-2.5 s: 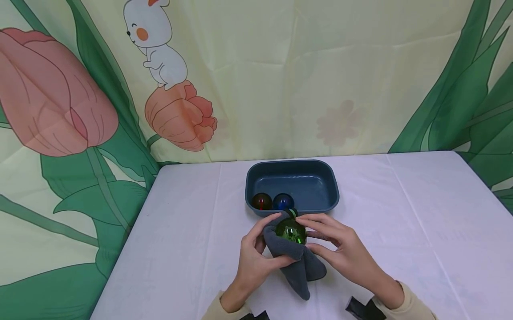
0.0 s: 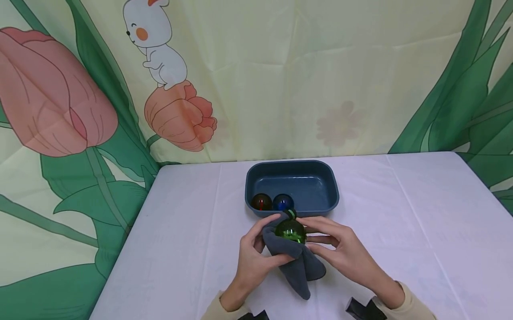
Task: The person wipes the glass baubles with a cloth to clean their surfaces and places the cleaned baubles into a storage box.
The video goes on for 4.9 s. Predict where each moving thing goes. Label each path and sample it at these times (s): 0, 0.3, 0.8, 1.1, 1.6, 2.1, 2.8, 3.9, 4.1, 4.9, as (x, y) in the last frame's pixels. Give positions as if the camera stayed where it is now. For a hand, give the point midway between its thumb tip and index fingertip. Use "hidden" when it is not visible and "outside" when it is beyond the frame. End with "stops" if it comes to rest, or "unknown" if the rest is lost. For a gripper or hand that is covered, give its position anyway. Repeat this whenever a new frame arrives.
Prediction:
right hand: (305, 234) (304, 236) (304, 239) (304, 236) (302, 237) (301, 238) (304, 240) (304, 240) (302, 239) (304, 244)

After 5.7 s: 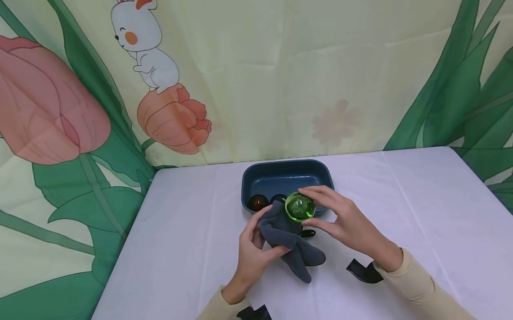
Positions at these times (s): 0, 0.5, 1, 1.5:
green glass bauble: (300, 207) (305, 196) stops
dark gray cleaning cloth: (289, 241) (283, 243) (274, 250) (270, 253)
left hand: (284, 224) (273, 232) (259, 243) (252, 249)
right hand: (306, 211) (307, 199) (303, 197) (302, 199)

